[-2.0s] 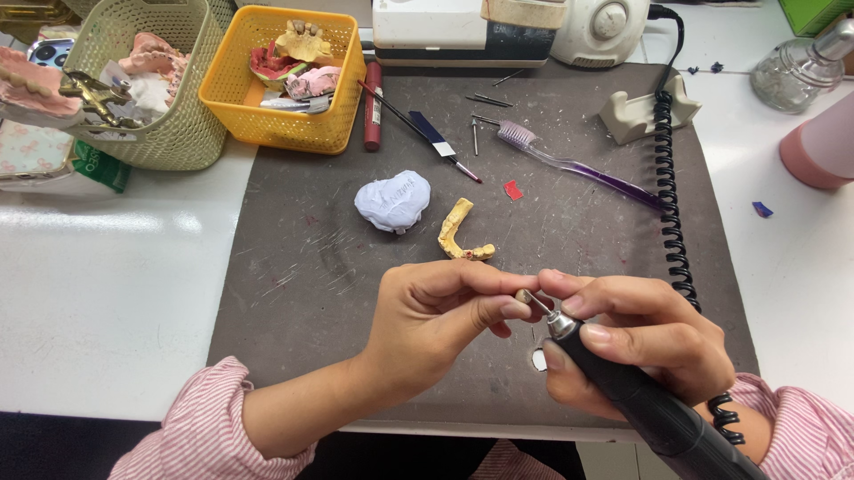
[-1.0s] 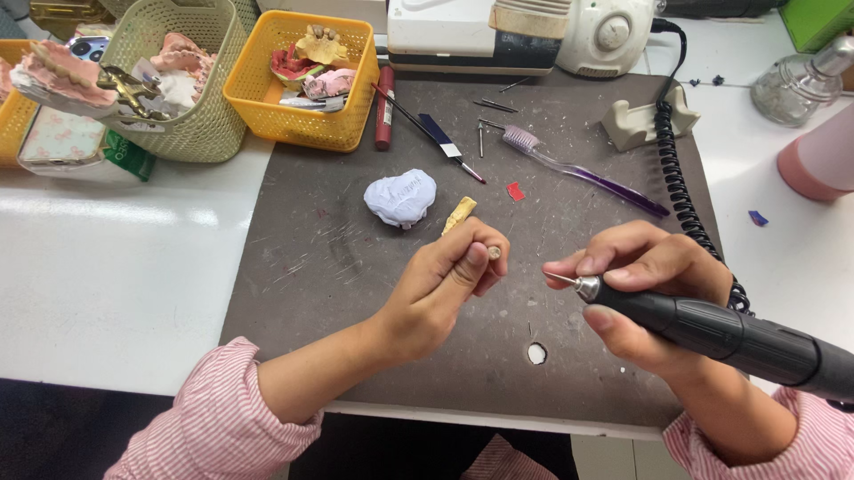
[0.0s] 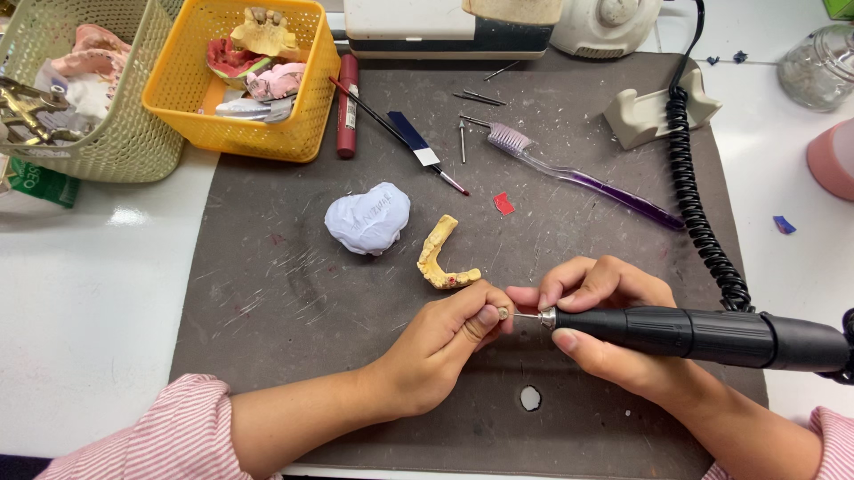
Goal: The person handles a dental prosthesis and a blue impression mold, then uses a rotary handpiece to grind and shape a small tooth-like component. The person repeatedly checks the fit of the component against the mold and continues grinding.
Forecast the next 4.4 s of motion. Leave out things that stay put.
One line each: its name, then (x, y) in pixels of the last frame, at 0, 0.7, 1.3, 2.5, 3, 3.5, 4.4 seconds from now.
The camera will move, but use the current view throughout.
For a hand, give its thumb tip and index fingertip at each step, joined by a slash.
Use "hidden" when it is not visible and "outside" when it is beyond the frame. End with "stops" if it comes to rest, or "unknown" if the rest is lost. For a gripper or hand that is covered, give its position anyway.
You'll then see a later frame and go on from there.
black rotary handpiece: (694, 335) (692, 344) (692, 350) stops

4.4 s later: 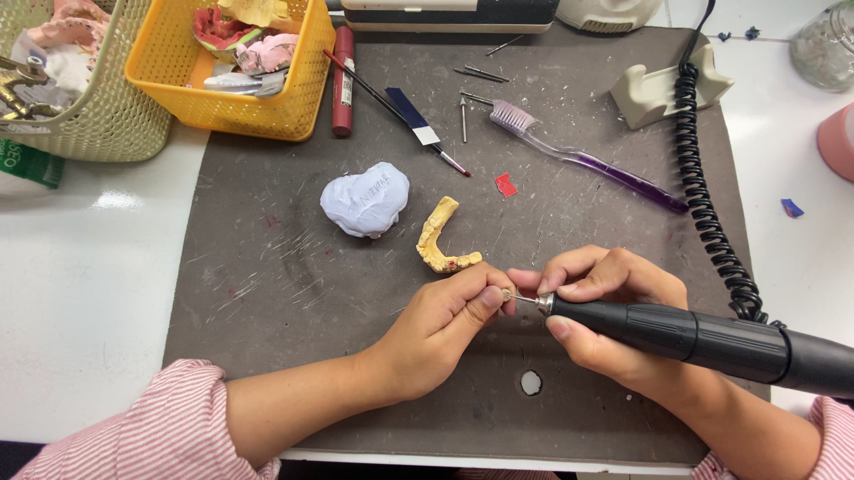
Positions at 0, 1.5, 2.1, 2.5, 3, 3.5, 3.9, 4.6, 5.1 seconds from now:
black rotary handpiece: (694, 337) (680, 404) (678, 403) (674, 408) (670, 408) stops
small tooth-like dental crown: (506, 293) (513, 310) (512, 304) stops
left hand: (497, 290)/(505, 313) (504, 310)/(517, 317) (501, 302)/(518, 311) (500, 299)/(528, 298) stops
right hand: (556, 323)/(572, 300) (537, 344)/(576, 318) (539, 340)/(573, 314) (534, 335)/(574, 312) (535, 336)/(571, 313) (532, 333)/(574, 318) (533, 335)/(574, 316) stops

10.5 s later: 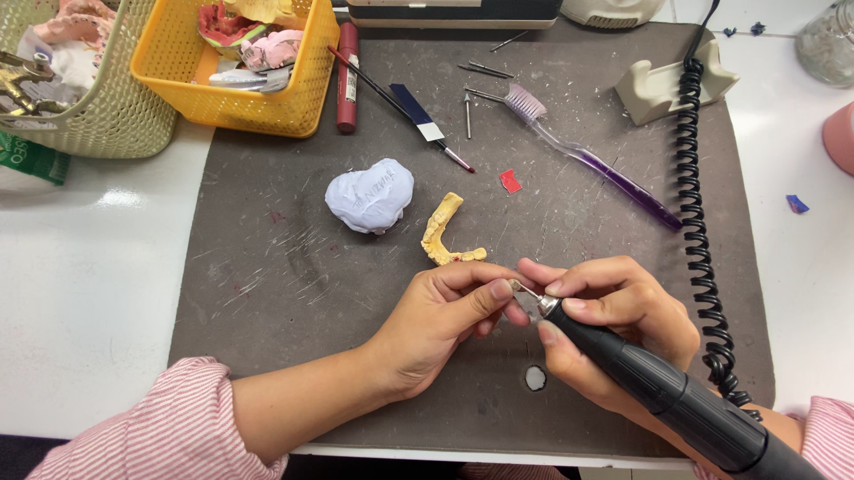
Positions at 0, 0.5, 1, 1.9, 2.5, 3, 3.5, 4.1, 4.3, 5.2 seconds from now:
black rotary handpiece: (671, 396) (670, 400) (671, 397) (670, 398) (671, 398) (667, 399) (670, 397) (683, 391) (673, 401) (698, 392)
left hand: (504, 290)/(527, 287) (502, 288)/(525, 285) (501, 286)/(526, 284) (501, 287)/(522, 286) (502, 288)/(525, 285) (501, 287)/(523, 284) (498, 284)/(520, 283) (500, 284)/(525, 268) (500, 283)/(523, 264) (510, 313)/(521, 281)
right hand: (542, 324)/(576, 303) (539, 329)/(576, 307) (541, 327)/(577, 305) (541, 330)/(576, 308) (541, 327)/(574, 306) (538, 326)/(574, 307) (539, 331)/(572, 307) (552, 323)/(581, 299) (544, 330)/(580, 308) (558, 336)/(591, 311)

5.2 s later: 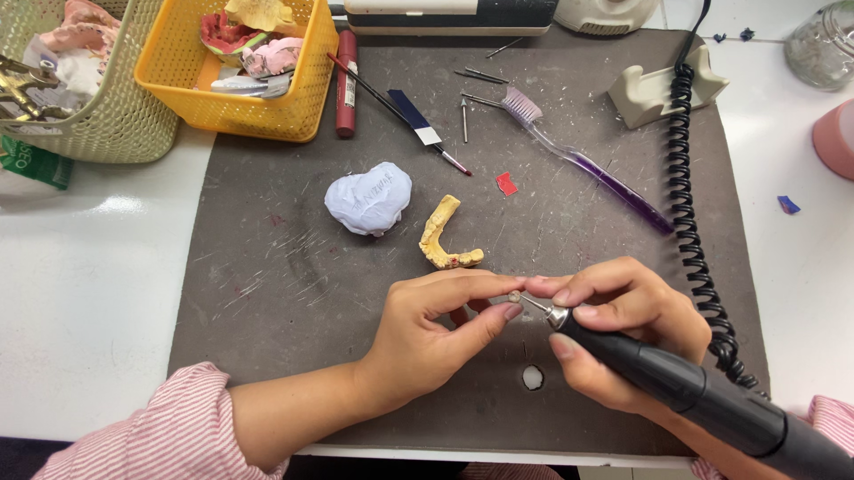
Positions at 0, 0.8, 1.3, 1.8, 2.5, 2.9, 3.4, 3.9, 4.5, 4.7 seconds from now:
black rotary handpiece: (694, 389) (693, 365) (692, 366) (688, 368) (689, 366) (687, 367) (685, 369) (683, 368) stops
left hand: (508, 314)/(519, 282) (496, 300)/(507, 277) (498, 301)/(506, 281) (496, 300)/(504, 280) stops
right hand: (555, 336)/(588, 311) (555, 327)/(580, 306) (553, 326)/(579, 304) (549, 325)/(577, 307) (551, 324)/(578, 305) (548, 325)/(575, 306) (548, 324)/(576, 305) (547, 325)/(574, 306) (543, 325)/(568, 305) (543, 323)/(567, 304)

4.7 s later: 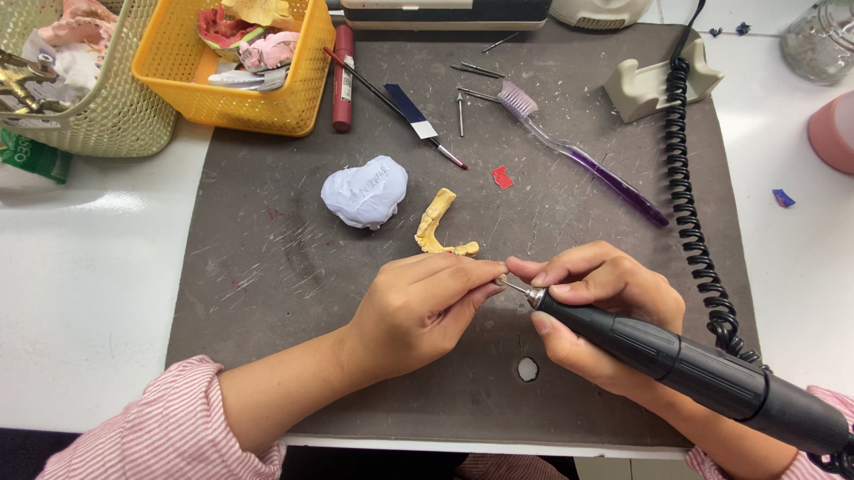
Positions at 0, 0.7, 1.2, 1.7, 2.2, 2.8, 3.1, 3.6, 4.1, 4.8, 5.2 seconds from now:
black rotary handpiece: (673, 357) (677, 361) (677, 358) (677, 356) (677, 354) (681, 362) (687, 364) (682, 396) (678, 393) (672, 382) (673, 368)
left hand: (492, 290)/(497, 270) (493, 292)/(498, 271) (493, 293)/(498, 272) (491, 291)/(498, 271) (491, 292)/(497, 270) (496, 296)/(495, 275) (499, 300)/(490, 288) (494, 302)/(487, 287) (494, 301)/(490, 282) (502, 304)/(482, 289) (496, 293)/(506, 270)
right hand: (540, 317)/(564, 297) (543, 317)/(569, 298) (543, 319)/(567, 297) (543, 317)/(567, 295) (542, 318)/(567, 296) (549, 319)/(572, 297) (551, 324)/(574, 305) (537, 339)/(569, 314) (540, 341)/(568, 315) (541, 336)/(565, 314) (547, 317)/(568, 295)

